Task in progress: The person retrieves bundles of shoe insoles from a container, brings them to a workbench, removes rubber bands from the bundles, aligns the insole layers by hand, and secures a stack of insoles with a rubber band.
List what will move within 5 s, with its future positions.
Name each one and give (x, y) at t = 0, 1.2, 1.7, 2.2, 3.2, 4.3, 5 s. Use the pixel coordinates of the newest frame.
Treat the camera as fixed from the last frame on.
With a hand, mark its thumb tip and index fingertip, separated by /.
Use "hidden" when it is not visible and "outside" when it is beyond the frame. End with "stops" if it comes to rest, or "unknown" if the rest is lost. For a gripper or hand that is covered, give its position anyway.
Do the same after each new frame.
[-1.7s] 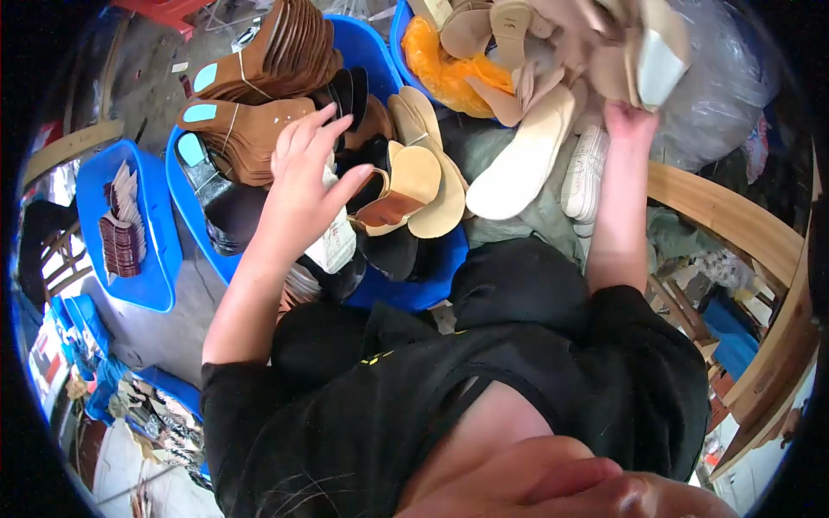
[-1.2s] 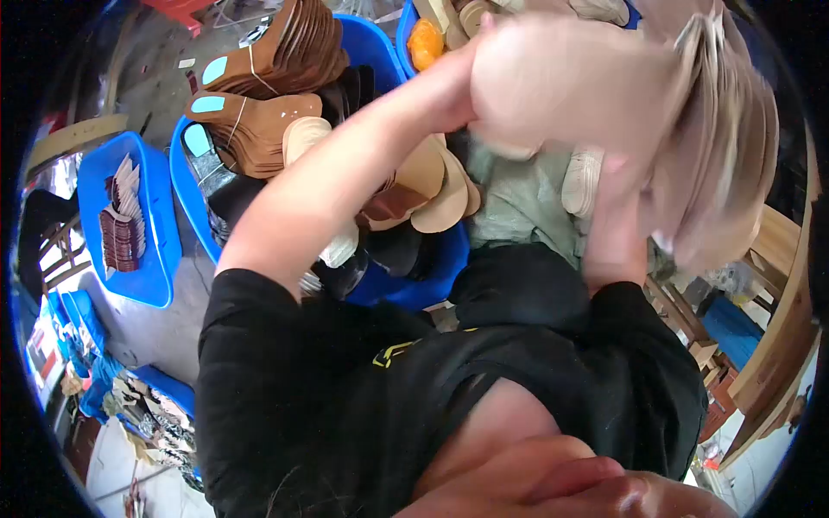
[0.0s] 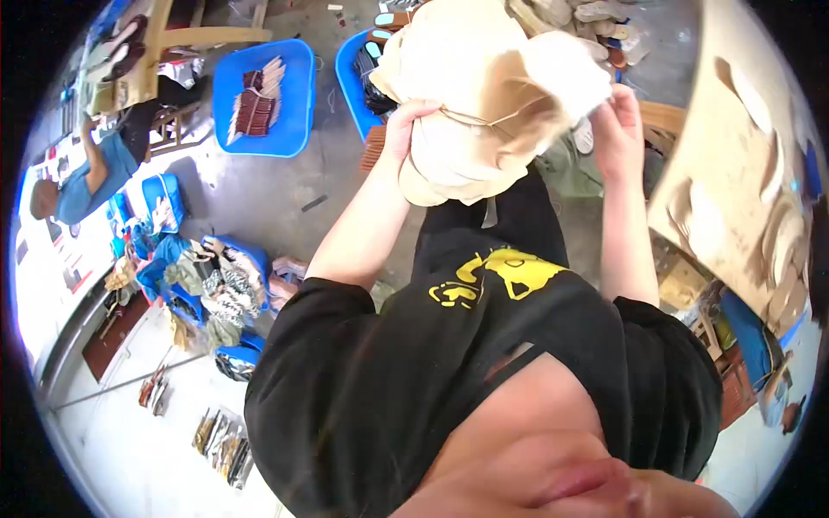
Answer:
large banded bundle of beige insoles: (447, 104) (679, 251) (684, 257) (766, 287) (760, 328) (710, 241) (713, 216)
beige insole bundle with a white pad: (563, 80) (771, 365) (810, 303) (810, 303) (797, 320) (744, 181) (744, 181)
left hand: (433, 108)/(459, 93) (732, 330)/(740, 287) (746, 332)/(748, 287) (780, 341)/(786, 301) (783, 359)/(788, 329) (728, 305)/(743, 270) (739, 295)/(748, 238)
right hand: (594, 102)/(597, 93) (761, 315)/(759, 306) (757, 249)/(762, 238) (764, 360)/(795, 334) unknown

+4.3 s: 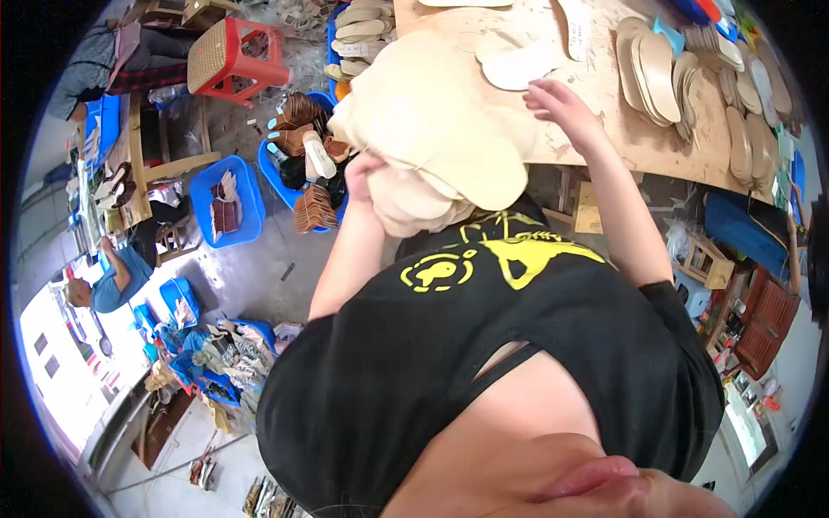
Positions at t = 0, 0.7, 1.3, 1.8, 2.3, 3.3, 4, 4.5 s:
large banded bundle of beige insoles: (427, 136) (361, 118) (417, 133) (408, 145) (442, 200) (454, 192) (483, 199) (503, 186)
beige insole bundle with a white pad: (516, 62) (516, 62) (516, 62) (516, 62) (513, 60) (569, 98) (592, 105) (539, 108)
white printed insole template: (466, 3) outside (486, 83) (611, 46) (559, 11) stops
left hand: (367, 165)/(394, 129) (335, 154)/(348, 115) (379, 126)/(408, 98) (359, 175)/(374, 132) (417, 235)/(414, 195) (434, 229)/(434, 187) (460, 233)/(464, 190) (500, 201)/(493, 161)
right hand: (535, 87)/(528, 85) outside (533, 139)/(522, 103) (612, 60)/(618, 51) (533, 49)/(540, 20) (599, 79)/(594, 58) (627, 91)/(621, 77) (572, 103)/(566, 92)

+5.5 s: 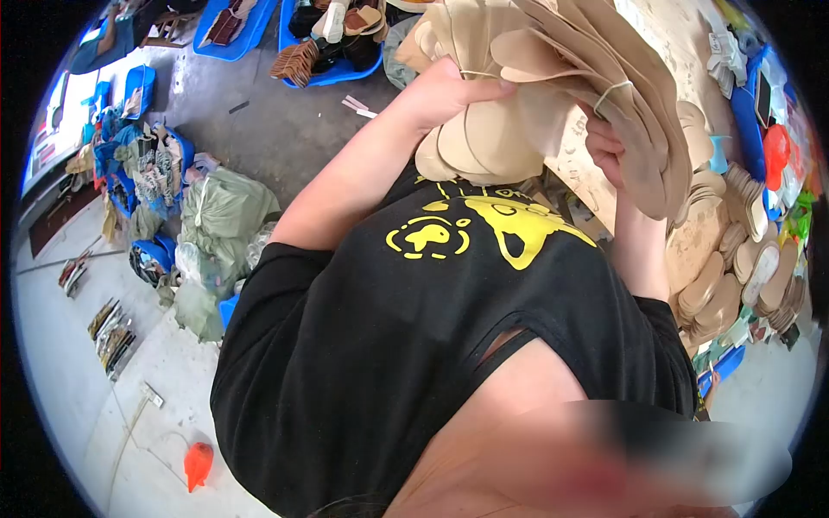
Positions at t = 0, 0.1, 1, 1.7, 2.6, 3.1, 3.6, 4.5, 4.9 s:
large banded bundle of beige insoles: (477, 114) (481, 111) (442, 61) (466, 64) outside (530, 4) outside outside outside
beige insole bundle with a white pad: (606, 93) (610, 103) (737, 118) (566, 133) (568, 66) stops
left hand: (514, 93)/(518, 63) (509, 92)/(514, 60) (432, 66)/(444, 29) (435, 53)/(453, 42) outside (504, 14)/(503, 16) outside outside outside
right hand: (639, 94)/(596, 77) (647, 106)/(605, 86) (747, 139)/(724, 88) (588, 129)/(622, 130) outside (567, 33)/(587, 29) (562, 24)/(576, 25) outside (609, 10)/(607, 2)

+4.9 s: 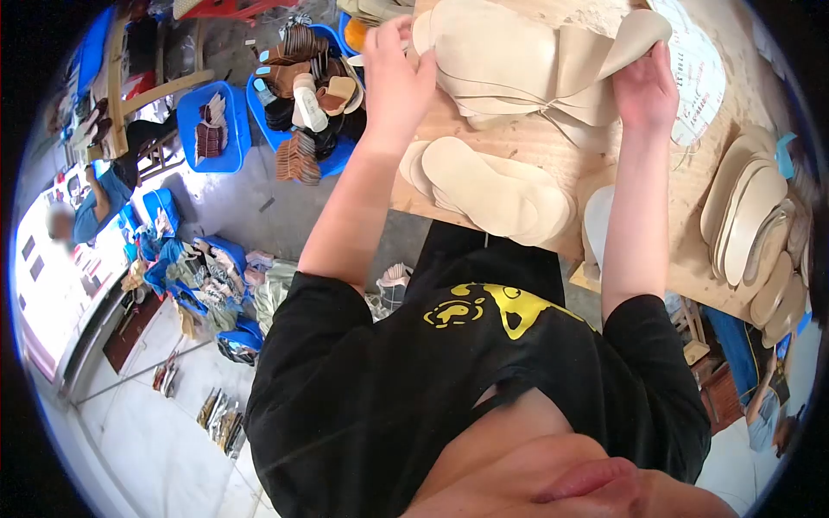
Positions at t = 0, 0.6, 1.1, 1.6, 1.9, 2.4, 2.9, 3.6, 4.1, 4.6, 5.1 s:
large banded bundle of beige insoles: (518, 70) (528, 71) (538, 73) (552, 58) (545, 65) (549, 70) (487, 43) (530, 59) (550, 69) (541, 69) (520, 55)
white printed insole template: (693, 67) (693, 67) (693, 67) (693, 67) (693, 67) (693, 63) (579, 74) (516, 66) (513, 66) (517, 63) (514, 103)
left hand: (440, 51)/(415, 25) (464, 44)/(450, 36) (536, 66)/(518, 48) (553, 70)/(538, 65) (553, 71)/(536, 67) (560, 85)/(551, 58) (456, 36)/(424, 4) (432, 30)/(437, 27) (430, 28)/(434, 28) (432, 27)/(435, 27) (425, 23)/(429, 31)
right hand: (660, 47)/(646, 21) (601, 81)/(619, 70) (602, 76)/(611, 79) (590, 88)/(591, 79) (587, 98)/(591, 82) (681, 91)/(700, 86) (609, 79)/(615, 65) (498, 61)/(500, 54) (544, 75)/(532, 65) (549, 73)/(532, 64) (586, 115)/(571, 85)

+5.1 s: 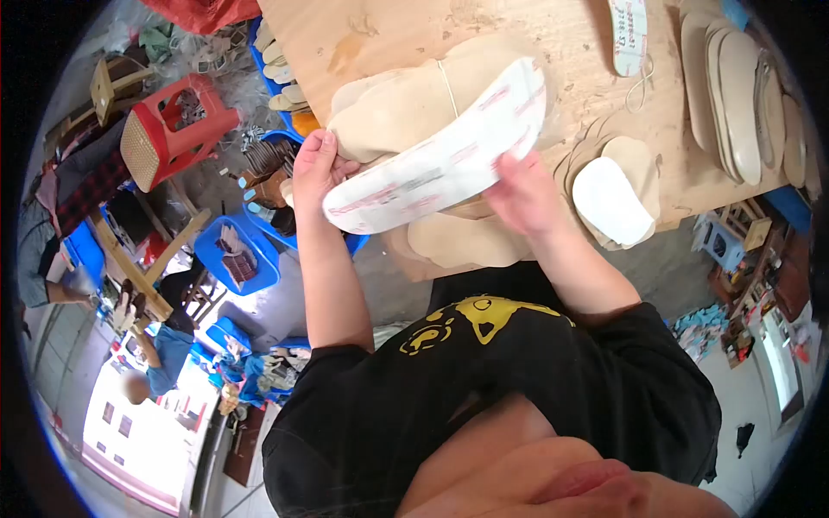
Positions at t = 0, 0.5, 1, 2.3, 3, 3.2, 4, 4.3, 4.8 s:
large banded bundle of beige insoles: (427, 101) (449, 108) (444, 99) (423, 89) (451, 97) (452, 97) (456, 97) (457, 99) (463, 91)
white printed insole template: (447, 158) (585, 20) stops
single beige insole: hidden (442, 101) (432, 100) (457, 80) (438, 82) (428, 80) (436, 82) stops
left hand: (329, 135)/(338, 137) (342, 146)/(343, 139) (388, 187)/(374, 151) (467, 164)/(430, 135) (434, 134)/(430, 124) (431, 138)/(433, 123) (440, 152)/(434, 141) stops
right hand: (505, 151)/(479, 120) (505, 77)/(524, 54) (408, 196)/(395, 156) (459, 122)/(465, 118) (465, 126)/(468, 123) (465, 125)/(467, 122) (464, 160)/(468, 159) (455, 171)/(465, 164) (475, 158)/(479, 163)

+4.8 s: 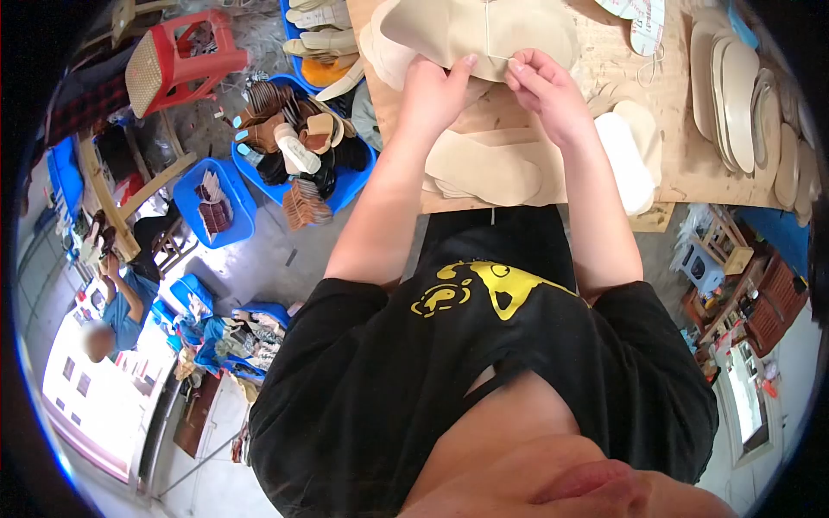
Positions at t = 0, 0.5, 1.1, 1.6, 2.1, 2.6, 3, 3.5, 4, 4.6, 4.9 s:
large banded bundle of beige insoles: (492, 39) (507, 31) (455, 33) (455, 33) (455, 33) (455, 33) (455, 33) (455, 33) (455, 33) (288, 159) (284, 164)
beige insole bundle with a white pad: (626, 153) (626, 153) (626, 153) (626, 153) (626, 153) (626, 153) (638, 171) (566, 155) (441, 102) (243, 209) (253, 183)
single beige insole: (464, 32) (450, 50) (413, 37) (649, 117) (728, 188) (690, 177) stops
small stack of beige insoles: (484, 168) (484, 168) (484, 168) (484, 168) (484, 168) (484, 168) (487, 160) (498, 143) (372, 244) (309, 216) hidden
left hand: (472, 60)/(468, 53) (426, 58)/(426, 30) (392, 54)/(389, 6) (614, 74)/(605, 58) (729, 165)/(736, 161) (676, 181)/(681, 166) (502, 175)/(512, 137) (475, 183)/(478, 137) (324, 285)/(324, 251) (256, 201)/(265, 184) (260, 187)/(272, 175)
right hand: (511, 65)/(512, 73) (565, 30)/(568, 44) (491, 120)/(484, 55) (695, 162)/(697, 150) (736, 218)/(745, 210) (723, 197)/(736, 204) (638, 176)/(648, 153) (607, 126)/(572, 69) (479, 80)/(494, 40) (260, 209)/(273, 182) (270, 180)/(280, 163)

